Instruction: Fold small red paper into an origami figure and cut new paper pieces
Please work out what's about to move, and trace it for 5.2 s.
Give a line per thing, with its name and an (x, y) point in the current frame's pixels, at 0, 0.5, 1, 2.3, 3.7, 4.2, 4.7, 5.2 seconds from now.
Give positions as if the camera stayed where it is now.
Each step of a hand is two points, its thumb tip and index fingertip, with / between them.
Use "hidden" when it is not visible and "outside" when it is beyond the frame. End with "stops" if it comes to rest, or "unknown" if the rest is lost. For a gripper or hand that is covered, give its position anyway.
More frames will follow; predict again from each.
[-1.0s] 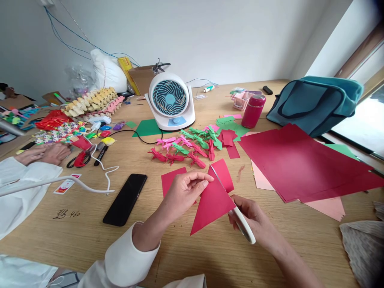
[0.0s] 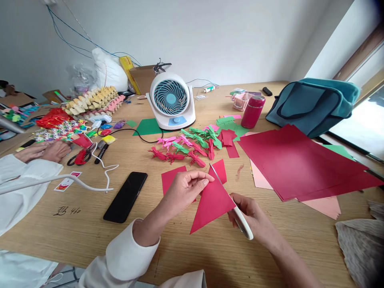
white-handled scissors: (235, 207) (234, 198) (256, 173) (272, 186) stops
red folded paper triangle: (212, 202) (210, 198) (200, 173) (194, 192) (199, 195) (199, 197) (172, 174) (178, 176)
narrow red paper strip: (220, 170) (223, 187) (223, 187) (229, 172) (229, 160) (235, 149) stops
small red rectangular paper: (174, 182) (174, 182) (174, 182) (174, 182) (174, 182) (174, 182) (174, 204) (199, 212)
left hand: (210, 181)/(214, 181) (208, 179)/(212, 178) (195, 167)/(196, 160) (193, 178)/(196, 176) (197, 182)/(201, 181) (197, 183)/(202, 182) (166, 166)/(170, 162) (176, 173)/(180, 169)
right hand: (225, 210)/(233, 217) (226, 202)/(233, 210) (252, 183)/(257, 187) (222, 187)/(224, 175) (226, 165)/(228, 157) (219, 168)/(218, 158) (193, 219)/(189, 198) (216, 225)/(213, 206)

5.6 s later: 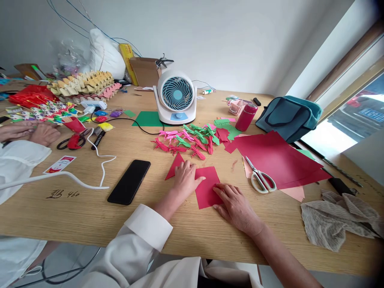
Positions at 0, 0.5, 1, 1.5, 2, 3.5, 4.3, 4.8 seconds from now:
small red rectangular paper: (208, 187) (212, 189) (227, 224) (214, 225) (212, 216) (208, 170) (217, 178) (209, 173)
left hand: (203, 177)/(196, 170) (207, 180)/(202, 172) (227, 207)/(221, 203) (218, 204)/(217, 202) (215, 193)/(214, 192) (208, 172)/(204, 168) (204, 177)/(208, 178) (198, 172)/(200, 174)
right hand: (215, 205)/(212, 190) (218, 202)/(215, 191) (229, 183)/(222, 177) (222, 169)/(224, 161) (214, 176)/(211, 164) (222, 172)/(221, 175) (227, 176)/(225, 169) (223, 181)/(220, 173)

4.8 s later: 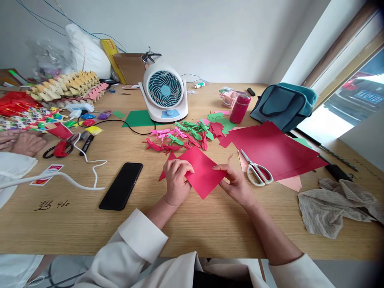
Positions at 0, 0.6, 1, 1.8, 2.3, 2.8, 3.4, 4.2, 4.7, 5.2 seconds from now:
small red rectangular paper: (202, 171) (204, 169) (200, 191) (195, 195) (196, 193) (198, 189) (198, 188) (202, 182) (206, 179) (207, 178)
left hand: (191, 171)/(193, 173) (179, 171)/(192, 165) (199, 173)/(203, 169) (200, 180)/(201, 181) (197, 180)/(202, 182) (195, 178)/(205, 182) (203, 175)/(202, 180) (201, 174)/(199, 177) (202, 176)/(201, 179) (203, 177)/(201, 181)
right hand: (217, 178)/(214, 170) (218, 177)/(215, 173) (211, 191)/(207, 187) (212, 198)/(207, 197) (208, 192)/(207, 192) (209, 185)/(212, 186) (211, 183)/(213, 183) (217, 172)/(216, 166) (222, 170)/(221, 166) (224, 169)/(223, 167)

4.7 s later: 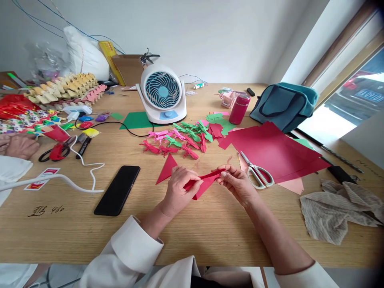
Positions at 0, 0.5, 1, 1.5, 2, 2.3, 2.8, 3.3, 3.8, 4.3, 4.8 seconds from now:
small red rectangular paper: (204, 183) (205, 182) (205, 182) (205, 183) (205, 183) (205, 183) (205, 183) (205, 183) (204, 184) (199, 186) (200, 198)
right hand: (221, 173)/(219, 170) (223, 172)/(222, 170) (224, 171)/(223, 170) (224, 171)/(224, 171) (224, 170)/(224, 173) (224, 171)/(224, 171) (225, 171)/(224, 171) (225, 170)/(225, 172) (225, 170)/(224, 173) (220, 175)/(221, 176) (225, 193)/(216, 194)

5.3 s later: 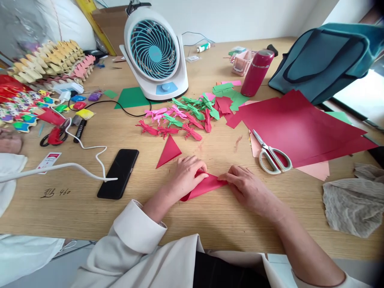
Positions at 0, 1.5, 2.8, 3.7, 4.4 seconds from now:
left hand: (206, 175)/(205, 173) (204, 194)/(211, 185) (213, 202)/(213, 182) stops
right hand: (231, 182)/(218, 181) (225, 186)/(216, 188) (239, 180)/(227, 176) (240, 189)/(225, 180) (244, 196)/(229, 183)

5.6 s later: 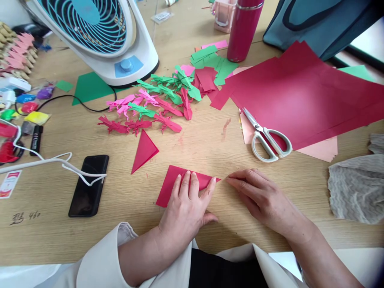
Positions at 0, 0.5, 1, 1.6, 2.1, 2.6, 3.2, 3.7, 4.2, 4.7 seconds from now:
right hand: (239, 191)/(224, 183) (236, 192)/(220, 179) (235, 191)/(218, 178) (234, 191)/(217, 178) (235, 190)/(217, 178) (236, 191)/(216, 179) (236, 192)/(217, 179) (229, 195)/(212, 182) (229, 195)/(214, 181) (227, 197)/(214, 184)

